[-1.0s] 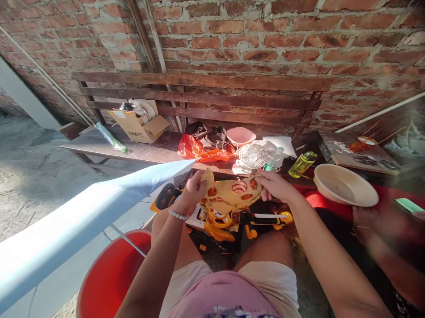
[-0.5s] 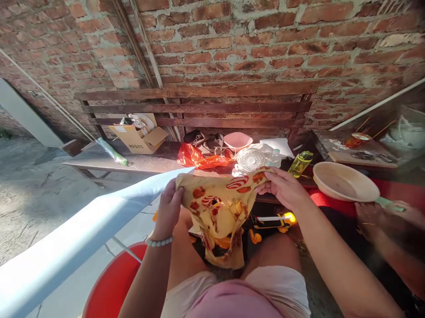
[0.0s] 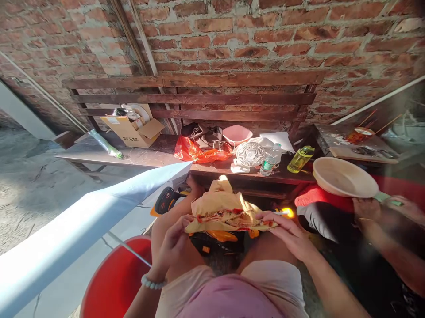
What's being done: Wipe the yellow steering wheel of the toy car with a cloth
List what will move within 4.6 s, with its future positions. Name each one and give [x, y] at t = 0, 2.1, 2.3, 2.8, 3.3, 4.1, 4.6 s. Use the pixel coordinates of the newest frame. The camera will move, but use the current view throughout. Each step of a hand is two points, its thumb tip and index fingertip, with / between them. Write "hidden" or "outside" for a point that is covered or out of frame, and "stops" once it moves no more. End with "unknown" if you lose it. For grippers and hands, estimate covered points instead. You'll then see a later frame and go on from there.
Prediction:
yellow patterned cloth: [224, 212] [220, 213] [217, 208] [217, 238] [210, 246] [220, 223] [220, 210]
left hand: [196, 237]/[194, 239] [202, 197]/[201, 202] [198, 197]/[199, 203] unknown
right hand: [265, 226]/[259, 224] [232, 195]/[233, 195] [233, 194]/[233, 195] [242, 253]/[236, 244] [237, 242]/[234, 240] [239, 238]/[241, 239] [237, 205]/[236, 194]

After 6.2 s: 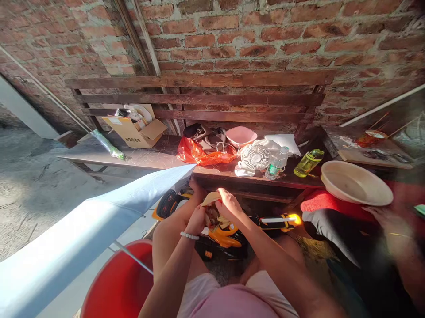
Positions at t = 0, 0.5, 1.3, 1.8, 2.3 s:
yellow patterned cloth: [213, 204] [223, 221] [225, 205] [214, 213] [227, 240]
left hand: [211, 206]/[214, 205] [207, 219]/[214, 208] [211, 241]/[209, 236] [220, 243]/[217, 239] [215, 233]/[217, 227]
right hand: [217, 204]/[216, 196] [233, 228]/[242, 210] [225, 221]/[223, 206] [221, 218]/[213, 218] [234, 245]/[224, 240]

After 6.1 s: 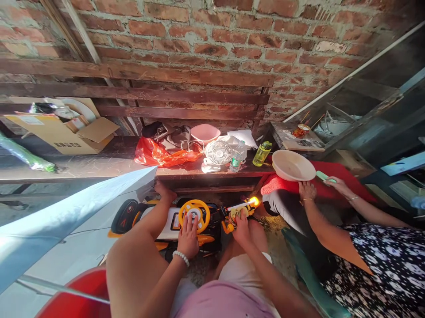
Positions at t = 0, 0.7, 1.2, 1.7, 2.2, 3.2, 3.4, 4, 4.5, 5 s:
yellow patterned cloth: [237, 213] [238, 207] [228, 218] [218, 205] [223, 206] [234, 209] [235, 215] [217, 220] [226, 220] hidden
right hand: [236, 228]/[233, 215] [240, 208]/[236, 204] [229, 226]/[223, 212] [222, 212]/[218, 205] unknown

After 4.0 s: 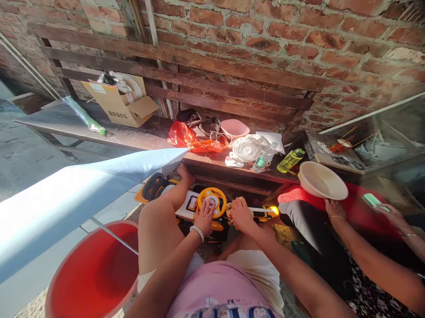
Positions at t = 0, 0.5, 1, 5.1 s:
yellow patterned cloth: [232, 210] [238, 214] hidden [228, 199]
right hand: [232, 211]/[228, 210] [221, 218]/[219, 211] [217, 224]/[212, 221] [227, 201]/[227, 198]

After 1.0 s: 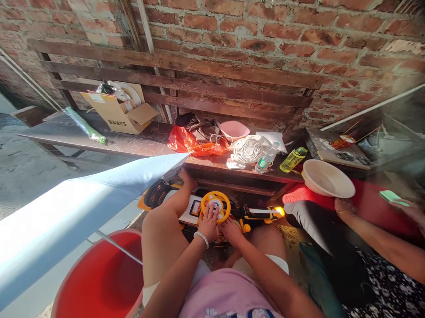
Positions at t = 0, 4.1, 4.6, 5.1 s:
yellow patterned cloth: hidden [232, 202] [223, 183] [213, 197]
right hand: [222, 229]/[216, 226] [232, 204]/[231, 201] [221, 186]/[218, 181] [220, 203]/[216, 197]

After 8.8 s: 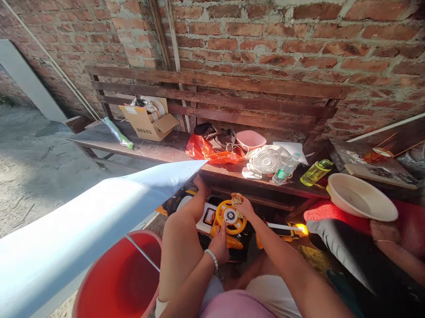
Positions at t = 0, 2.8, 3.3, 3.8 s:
yellow patterned cloth: [236, 199] [218, 203] [228, 252] [241, 205]
left hand: [227, 254]/[225, 223] [212, 221]/[219, 223] [214, 223]/[218, 221] [226, 224]/[225, 225]
right hand: [233, 205]/[234, 202] [223, 209]/[220, 204] [235, 256]/[224, 253] [238, 211]/[238, 205]

